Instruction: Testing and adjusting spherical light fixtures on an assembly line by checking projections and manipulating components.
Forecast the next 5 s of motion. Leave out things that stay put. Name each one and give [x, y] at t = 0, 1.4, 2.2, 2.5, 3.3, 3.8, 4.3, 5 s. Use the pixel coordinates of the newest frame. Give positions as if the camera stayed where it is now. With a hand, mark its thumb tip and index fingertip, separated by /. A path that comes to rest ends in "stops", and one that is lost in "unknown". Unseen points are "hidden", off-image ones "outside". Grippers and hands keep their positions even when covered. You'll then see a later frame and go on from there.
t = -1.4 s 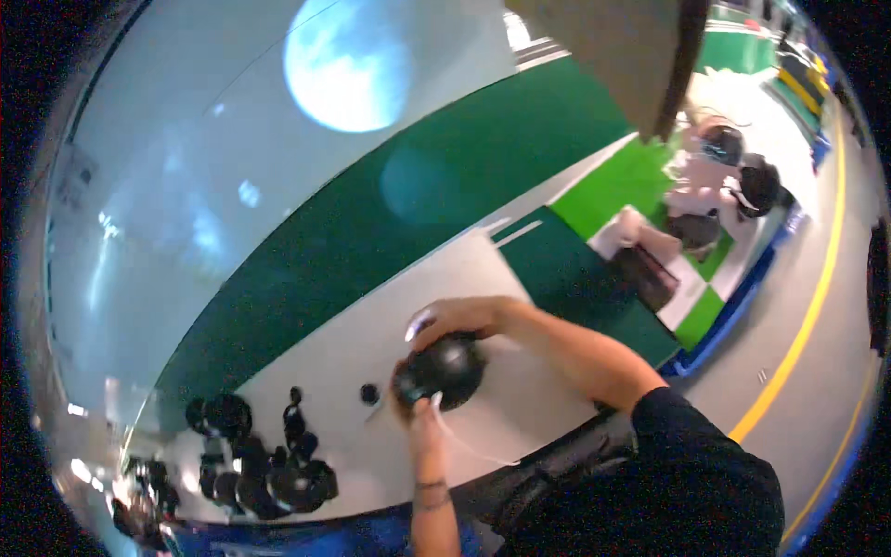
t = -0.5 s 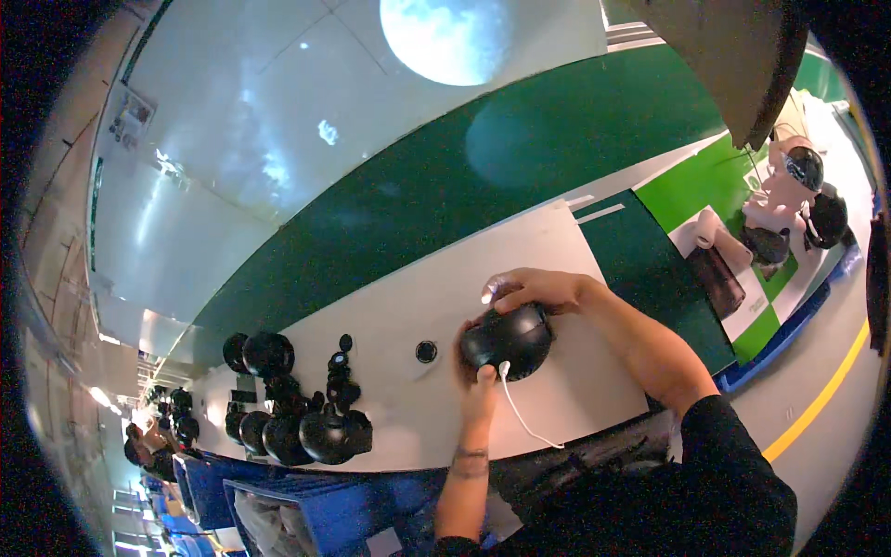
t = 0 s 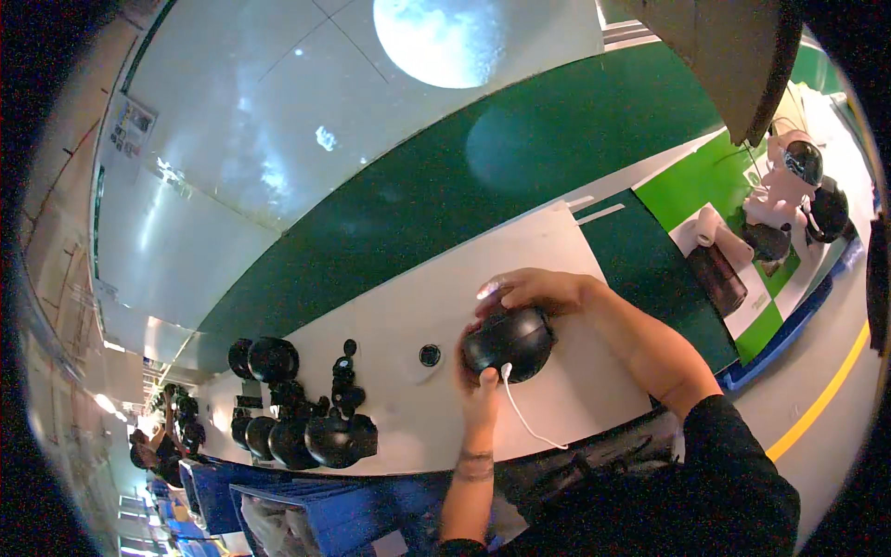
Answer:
black spherical projector: [507, 344] [508, 344] [509, 344] [510, 344] [508, 344] [511, 349] [512, 333] [503, 315]
left hand: [491, 371]/[471, 328] [490, 369]/[463, 329] [487, 369]/[468, 338] [488, 370]/[469, 337] [488, 364]/[470, 336] [531, 392]/[476, 331] [494, 348]/[459, 332] [474, 321]/[476, 313]
right hand: [503, 313]/[483, 302] [501, 312]/[481, 300] [501, 314]/[484, 305] [502, 307]/[482, 303] [518, 309]/[504, 289] [553, 368]/[526, 294] [511, 292]/[502, 298] [514, 263]/[513, 292]

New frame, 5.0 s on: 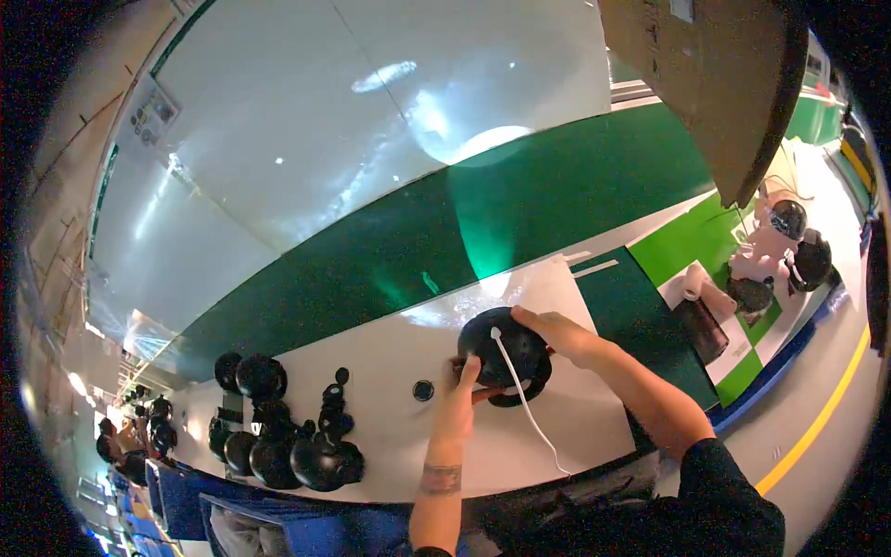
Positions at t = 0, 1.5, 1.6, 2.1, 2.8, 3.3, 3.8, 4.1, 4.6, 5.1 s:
black spherical projector: [504, 354] [493, 368] [485, 373] [481, 370] [395, 267] [359, 296] stops
black spherical projector: [326, 461] [326, 461] [326, 461] [326, 461] [326, 461] [330, 456] [386, 446] [494, 390] [512, 386] [515, 383]
white power cable: [526, 405] [526, 405] [526, 405] [536, 452] [555, 422] [558, 420] [557, 421] [574, 429] [532, 426] [513, 436]
left hand: [473, 359]/[474, 352] [509, 365]/[490, 338] [504, 367]/[489, 341] [503, 366]/[484, 338] [401, 271]/[384, 271] [343, 485]/[292, 442] [416, 472]/[335, 436] [527, 409]/[449, 385] [545, 400]/[474, 381] [545, 396]/[477, 381]
right hand: [514, 308]/[510, 336] [542, 361]/[531, 318] [537, 363]/[521, 332] [500, 406]/[491, 398] [534, 396]/[525, 393] [541, 396]/[524, 391] [539, 380]/[534, 369] [529, 400]/[531, 387] [512, 391]/[509, 381] [513, 392]/[507, 385]

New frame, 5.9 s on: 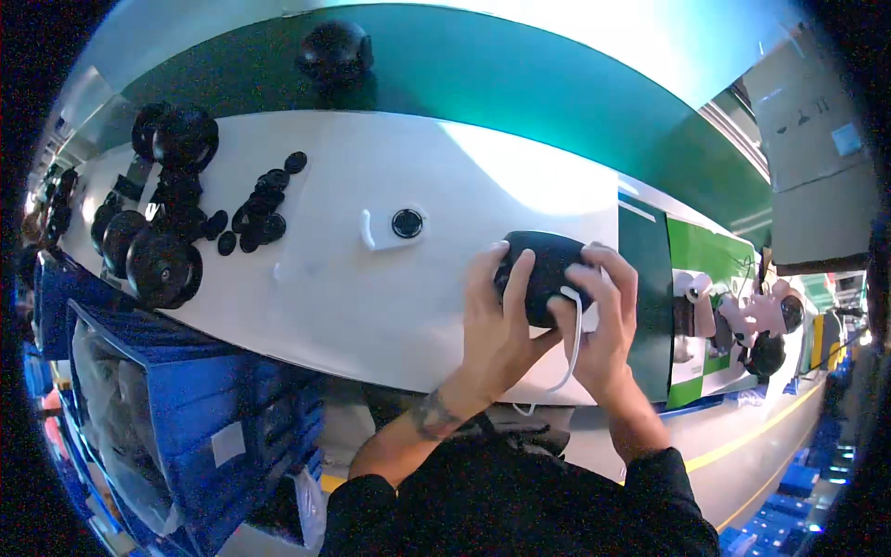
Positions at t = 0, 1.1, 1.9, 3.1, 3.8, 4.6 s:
black spherical projector: [544, 278] [534, 275] [534, 276] [501, 257] stops
white slide holder with round lens: [398, 226] [441, 265] [462, 277] hidden hidden hidden
left hand: [559, 316]/[519, 251] [430, 278]/[434, 257] [456, 280]/[447, 258] [473, 253]/[460, 213] [453, 255]/[446, 214] [459, 263]/[451, 226]
right hand: [553, 301]/[583, 271] [543, 323]/[581, 253] [538, 321]/[584, 254] [527, 314]/[571, 234] [538, 299]/[572, 235] [540, 296]/[571, 234]

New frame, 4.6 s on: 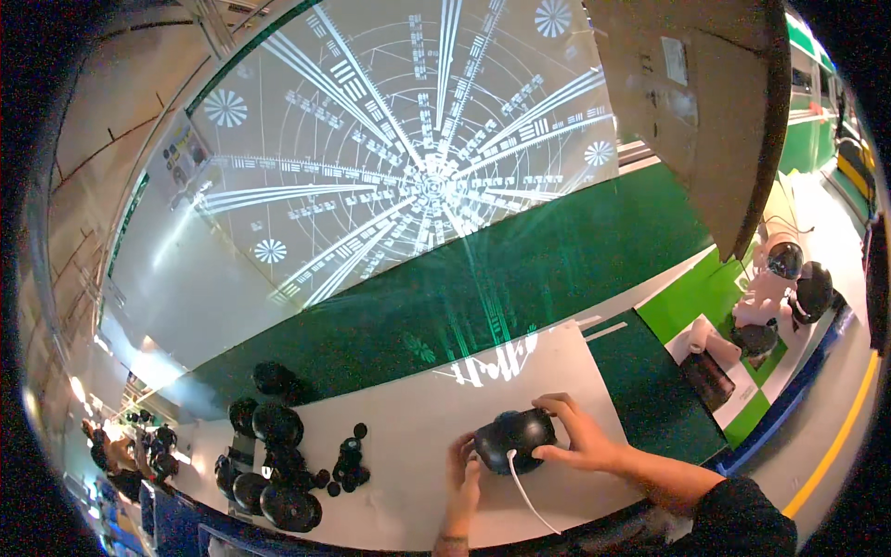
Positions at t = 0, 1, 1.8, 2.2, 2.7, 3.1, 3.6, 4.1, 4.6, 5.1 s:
black spherical projector: [515, 441] [513, 444] [510, 433] [501, 443] [510, 442] [504, 445] [506, 451] [523, 458] [523, 455] [512, 447]
left hand: [477, 460]/[469, 437] [520, 495]/[488, 420] [519, 469]/[496, 410] [522, 479]/[504, 418] [523, 508]/[503, 428] [523, 504]/[496, 427] [516, 510]/[502, 430] [521, 514]/[502, 433] [521, 514]/[500, 433] [508, 495]/[483, 424]
right hand: [535, 455]/[539, 402] [550, 479]/[538, 419] [550, 402]/[540, 386] [556, 443]/[542, 396] [564, 485]/[527, 406] [562, 487]/[523, 412] [558, 490]/[520, 416] [562, 495]/[525, 430] [557, 493]/[523, 425] [535, 461]/[528, 414]

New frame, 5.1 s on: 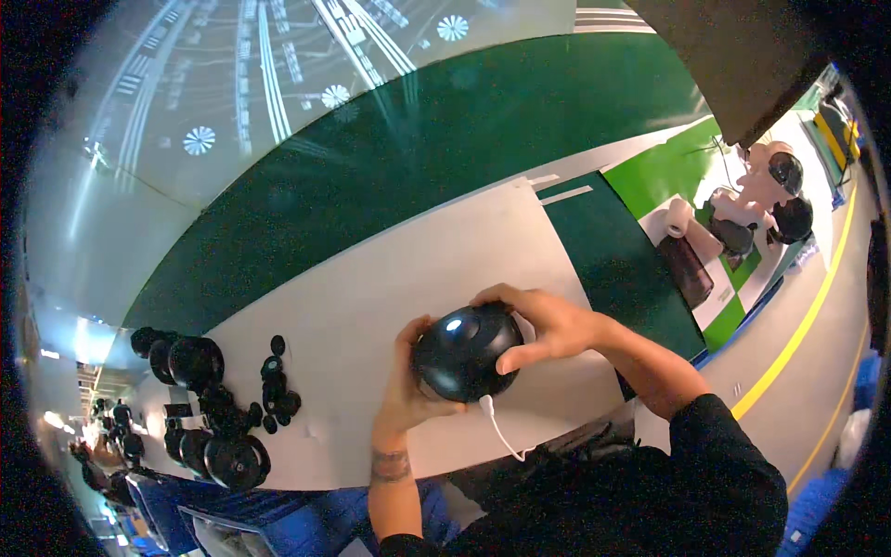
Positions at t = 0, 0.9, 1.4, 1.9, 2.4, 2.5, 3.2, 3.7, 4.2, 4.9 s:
black spherical projector: [468, 354] [477, 354] [431, 388] stops
white slide holder with round lens: hidden [441, 373] [385, 388] stops
black slide tray: hidden hidden hidden [228, 398] [229, 399] [228, 399] [324, 417] [373, 453] [375, 461] [376, 466]
small round slide disc: hidden [275, 366] [275, 366] [275, 366] [273, 358] [272, 353] [270, 415] [323, 477] [342, 472] [353, 468]
left hand: [469, 412]/[422, 317] [424, 379]/[429, 363] [280, 403]/[268, 391] [247, 404]/[230, 412] [250, 406]/[235, 411] [251, 406]/[237, 408] [348, 425]/[320, 410] [396, 458]/[361, 439] [398, 470]/[363, 438] [372, 464]/[362, 438]
right hand: [500, 369]/[480, 302] [512, 381]/[485, 287] [436, 309]/[411, 230] [301, 358]/[276, 350] [296, 354]/[280, 346] [296, 351]/[279, 343] [333, 399]/[287, 372] [389, 462]/[336, 447] [399, 460]/[351, 450] [429, 434]/[364, 390]

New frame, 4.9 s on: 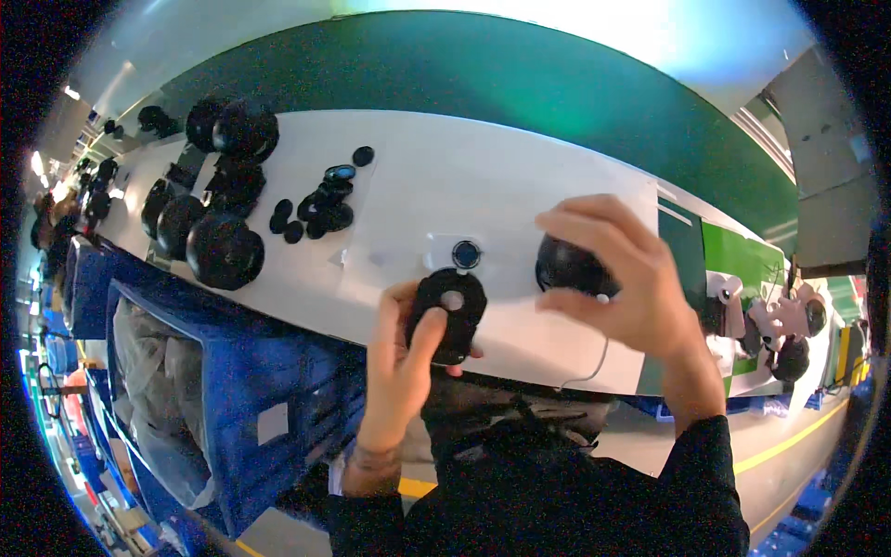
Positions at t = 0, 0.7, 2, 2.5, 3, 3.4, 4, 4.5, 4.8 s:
black spherical projector: [575, 266] [582, 268] [566, 266] [549, 271] [551, 270] [546, 270] [549, 269] stops
black slide tray: [445, 316] [508, 276] hidden hidden hidden hidden hidden hidden hidden
left hand: [444, 311]/[435, 282] [513, 246]/[523, 261] [554, 287]/[536, 230] [546, 295]/[524, 234] [540, 291]/[512, 231] [543, 294]/[516, 230] stops
right hand: [550, 304]/[548, 222] [601, 317]/[611, 232] [582, 236]/[563, 221] [570, 244]/[551, 219] [578, 240]/[552, 216] [564, 245]/[542, 215] [573, 245]/[547, 218] stops

